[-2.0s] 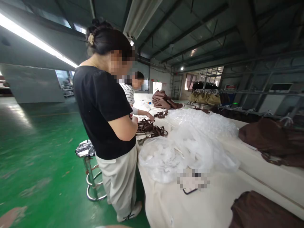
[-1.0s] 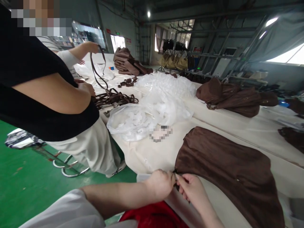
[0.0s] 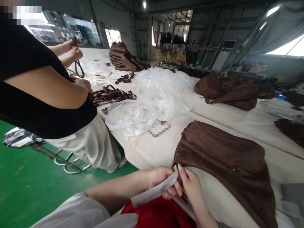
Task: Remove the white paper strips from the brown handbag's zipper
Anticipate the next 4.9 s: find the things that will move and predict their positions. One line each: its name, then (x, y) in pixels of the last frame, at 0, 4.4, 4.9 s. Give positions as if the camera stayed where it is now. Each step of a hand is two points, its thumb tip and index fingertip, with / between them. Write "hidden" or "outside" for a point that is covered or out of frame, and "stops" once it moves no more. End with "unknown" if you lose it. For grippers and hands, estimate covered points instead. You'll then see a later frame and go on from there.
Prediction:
left hand: (176, 179)/(174, 188) (158, 119)/(159, 119) (167, 115)/(168, 114)

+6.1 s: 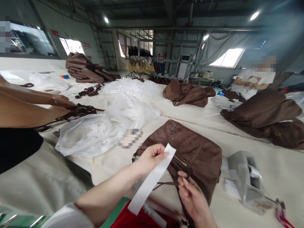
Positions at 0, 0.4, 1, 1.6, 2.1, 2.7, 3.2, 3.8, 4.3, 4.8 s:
white paper strip: (152, 180) (130, 193) (134, 199) (128, 203) (126, 199) (125, 199) (130, 200) (139, 191) (145, 193) (153, 188)
left hand: (170, 154)/(165, 157) (157, 179)/(150, 180) (156, 180)/(151, 183) (153, 183)/(147, 188) (155, 178)/(149, 183) (152, 183)/(149, 186) (160, 185)/(155, 187) (168, 182)/(158, 186) (173, 180)/(160, 184) (176, 173)/(168, 179)
right hand: (185, 181)/(181, 174) (185, 174)/(183, 169) (183, 168)/(182, 165) (182, 172)/(183, 168) (180, 177)/(180, 171) (182, 177)/(181, 172) (181, 177)/(180, 171) (175, 176)/(173, 172) (174, 176)/(177, 193) (182, 178)/(179, 170)

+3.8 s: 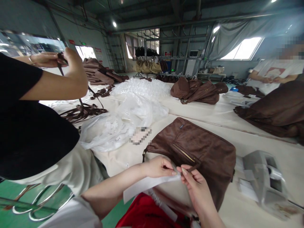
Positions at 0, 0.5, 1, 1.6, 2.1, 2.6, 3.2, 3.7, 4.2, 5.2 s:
white paper strip: (151, 183) (156, 185) (163, 182) (175, 176) (172, 178) (175, 181) (169, 199) (177, 191) (171, 187) (171, 184)
left hand: (179, 176)/(168, 180) (184, 175)/(171, 178) (186, 169)/(178, 174) (196, 164)/(190, 167) (193, 165)/(190, 168) (195, 163)/(194, 167) (195, 174)/(197, 170) (194, 165)/(194, 162) (194, 166)/(195, 173) (195, 163)/(193, 170)
right hand: (185, 171)/(183, 167) (184, 171)/(188, 188) (192, 175)/(189, 167) (197, 172)/(197, 164) (197, 171)/(196, 164) (200, 167)/(199, 169) (196, 167)/(194, 169) (197, 163)/(197, 170) (195, 160)/(196, 170) (298, 198)/(294, 200)

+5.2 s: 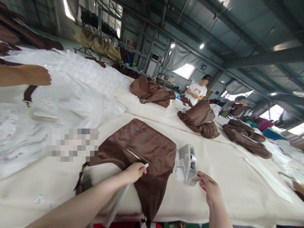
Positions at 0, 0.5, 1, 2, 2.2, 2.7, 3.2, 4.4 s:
white paper strip: (119, 199) (116, 197) (117, 201) (122, 195) (119, 197) (114, 216) (107, 224) (137, 213)
piece of clear tape: (196, 175) (197, 182) (194, 185) (146, 171) (145, 173) hidden hidden hidden
left hand: (147, 167)/(144, 174) (151, 165)/(143, 175) (146, 169)/(143, 177) (148, 171)/(143, 177) (147, 174)/(142, 179) (142, 174)/(140, 178) (141, 181)/(143, 178) (134, 163)/(131, 170)
right hand: (201, 174)/(200, 174) (199, 183)/(197, 186) (192, 184)/(192, 188) (144, 174)/(142, 178) (143, 175)/(142, 180) (148, 172)/(147, 177) (147, 170)/(148, 179) (148, 170)/(146, 173)

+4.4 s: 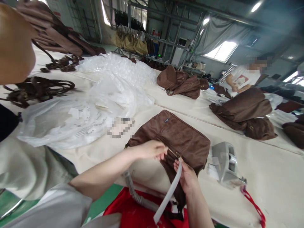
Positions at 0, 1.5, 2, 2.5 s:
left hand: (168, 150)/(164, 155) (139, 118)/(142, 121) unknown

